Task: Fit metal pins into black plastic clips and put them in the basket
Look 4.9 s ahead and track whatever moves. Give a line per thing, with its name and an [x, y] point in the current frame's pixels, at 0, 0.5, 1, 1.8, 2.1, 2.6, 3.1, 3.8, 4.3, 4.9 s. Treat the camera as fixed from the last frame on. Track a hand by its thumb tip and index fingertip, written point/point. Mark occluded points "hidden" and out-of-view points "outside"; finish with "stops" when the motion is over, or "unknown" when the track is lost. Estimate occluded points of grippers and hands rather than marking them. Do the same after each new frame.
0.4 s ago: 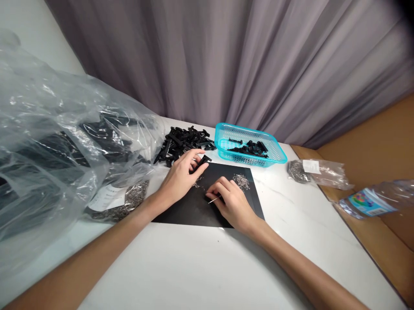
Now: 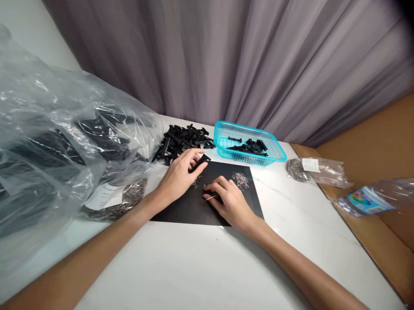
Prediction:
black plastic clip: [202, 161] [201, 162] [202, 163] [209, 173] [214, 174] [218, 177] [216, 172] [215, 171] [215, 169] [218, 177]
thin metal rod tool: [211, 198] [213, 197] [216, 191] [225, 186] hidden hidden hidden hidden hidden hidden
left hand: [205, 163]/[206, 155] [205, 165]/[207, 157] [206, 166]/[208, 159] [218, 166]/[218, 162] [223, 189]/[220, 160] [226, 192]/[224, 164] [220, 188]/[223, 159] [223, 186]/[220, 156] [225, 183]/[219, 155] [222, 190]/[226, 161]
right hand: [207, 194]/[205, 189] [209, 196]/[204, 184] [212, 191]/[209, 184] [223, 187]/[217, 186] [228, 180]/[222, 183] [229, 183]/[222, 182] [225, 181]/[226, 192] [228, 178]/[226, 192] [229, 178]/[228, 184] [229, 180]/[229, 185]

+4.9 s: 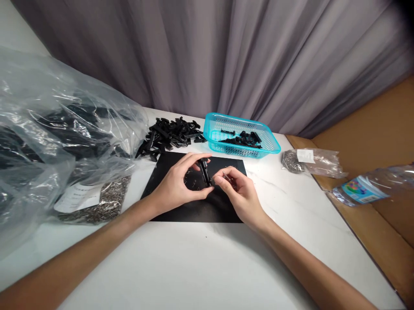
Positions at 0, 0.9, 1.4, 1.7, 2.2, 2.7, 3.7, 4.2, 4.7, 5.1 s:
black plastic clip: [205, 173] [208, 174] [208, 177] [208, 179] [205, 176] [207, 176] [200, 165] [201, 167] [203, 169] [203, 171]
thin metal rod tool: hidden [221, 192] [216, 191] [219, 188] [227, 175] [228, 182] [240, 172] [237, 179] [244, 176] [242, 178]
left hand: [210, 187]/[214, 156] [204, 185]/[212, 160] [204, 186]/[214, 162] [206, 189]/[215, 165] [205, 189]/[212, 164] [205, 188]/[212, 163] [207, 178]/[199, 156] [208, 180]/[201, 156] [210, 182]/[204, 158] [210, 183]/[204, 159]
right hand: [216, 177]/[216, 182] [217, 183]/[213, 189] [215, 189]/[210, 193] [210, 191]/[211, 192] [221, 174]/[220, 188] [225, 180]/[219, 189] [237, 175]/[227, 174] [235, 179]/[228, 181] [238, 176]/[237, 180] [239, 182]/[236, 183]

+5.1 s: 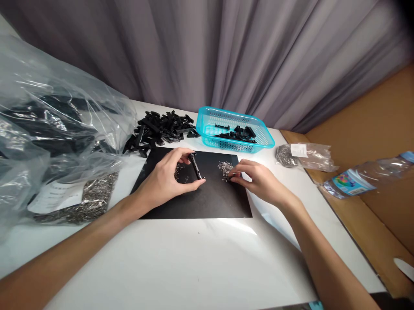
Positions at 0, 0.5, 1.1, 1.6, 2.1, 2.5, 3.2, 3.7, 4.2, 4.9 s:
black plastic clip: [195, 167] [196, 168] [197, 170] [202, 176] [208, 184] [209, 185] [209, 187] stops
thin metal rod tool: [235, 174] [234, 178] [232, 185] [230, 172] [230, 180] [231, 182] [220, 179] [216, 185] [216, 188] [214, 198]
left hand: [202, 180]/[196, 155] [203, 182]/[197, 156] [203, 183]/[198, 158] [207, 191]/[203, 164] [212, 200]/[210, 170] [213, 202]/[211, 173] [213, 204]/[211, 176] [211, 202]/[210, 175] [209, 201]/[211, 176] [207, 200]/[211, 175]
right hand: [232, 178]/[229, 179] [234, 181]/[231, 179] [226, 187]/[219, 181] [229, 172]/[220, 174] [220, 177]/[218, 174] [222, 176]/[216, 174] [215, 175]/[212, 178] [214, 175]/[210, 176] [214, 176]/[209, 176] [212, 180]/[206, 185]

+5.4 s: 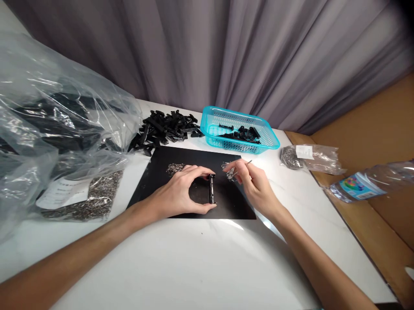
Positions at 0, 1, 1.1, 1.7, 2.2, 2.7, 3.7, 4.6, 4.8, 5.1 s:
black plastic clip: hidden hidden hidden hidden hidden hidden [179, 144] [184, 136] [194, 143] [196, 157]
thin metal rod tool: [243, 166] [223, 175] [223, 175] hidden hidden [240, 158] [226, 175] [204, 199] [201, 196] [208, 193]
left hand: [212, 204]/[216, 177] [210, 202]/[214, 176] [210, 202]/[214, 176] [207, 198]/[211, 173] [165, 146]/[164, 139] [142, 152]/[145, 140] [178, 152]/[181, 145] [180, 146]/[181, 144] [191, 153]/[185, 151] [203, 164]/[202, 153]
right hand: [237, 163]/[224, 172] [223, 171]/[212, 177] [222, 171]/[212, 178] [221, 170]/[221, 180] [234, 143]/[234, 146] [234, 154]/[234, 154] [223, 172]/[220, 175] [199, 201]/[189, 187] [201, 195]/[196, 193] [205, 193]/[198, 190]

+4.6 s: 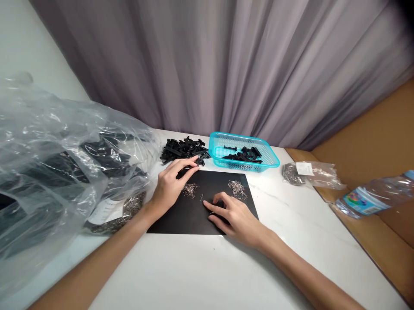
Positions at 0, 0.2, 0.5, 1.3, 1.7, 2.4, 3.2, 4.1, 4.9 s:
black plastic clip: [199, 160] [208, 165] [209, 177] [210, 185] [214, 185] [216, 192] [218, 193] [219, 200] [217, 192]
thin metal rod tool: [217, 214] [214, 212] [220, 209] [227, 195] hidden hidden [230, 202] hidden [236, 198]
left hand: [197, 169]/[197, 167] [206, 174]/[200, 173] [215, 183]/[213, 173] [212, 175]/[213, 175] [221, 194]/[222, 184] [218, 199]/[221, 177] [219, 202]/[224, 181] [218, 204]/[227, 186] [220, 203]/[220, 180]
right hand: [212, 217]/[203, 204] [214, 211]/[209, 209] [217, 209]/[211, 206] [227, 194]/[223, 196] [232, 186]/[230, 184] [223, 202]/[223, 202] [222, 207]/[221, 210] [219, 212]/[225, 211] [228, 198]/[229, 203]

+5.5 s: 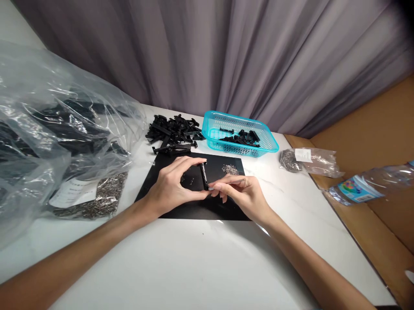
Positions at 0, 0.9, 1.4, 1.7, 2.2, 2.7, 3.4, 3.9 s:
black plastic clip: [204, 177] [206, 179] [207, 181] [211, 187] [214, 193] stops
thin metal rod tool: [225, 183] [241, 190] [243, 182] hidden hidden hidden hidden hidden
left hand: [206, 187]/[207, 163] [212, 192]/[208, 167] [213, 195]/[211, 170] [214, 203]/[214, 174] [218, 209]/[217, 183] [218, 211]/[218, 183] [217, 210]/[217, 181] [218, 206]/[216, 180]
right hand: [214, 185]/[209, 190] [236, 189]/[225, 180] [235, 177]/[233, 179] [233, 179]/[225, 179] [224, 183]/[222, 175] [225, 184]/[223, 184] [224, 183]/[221, 184] [220, 181]/[217, 182]

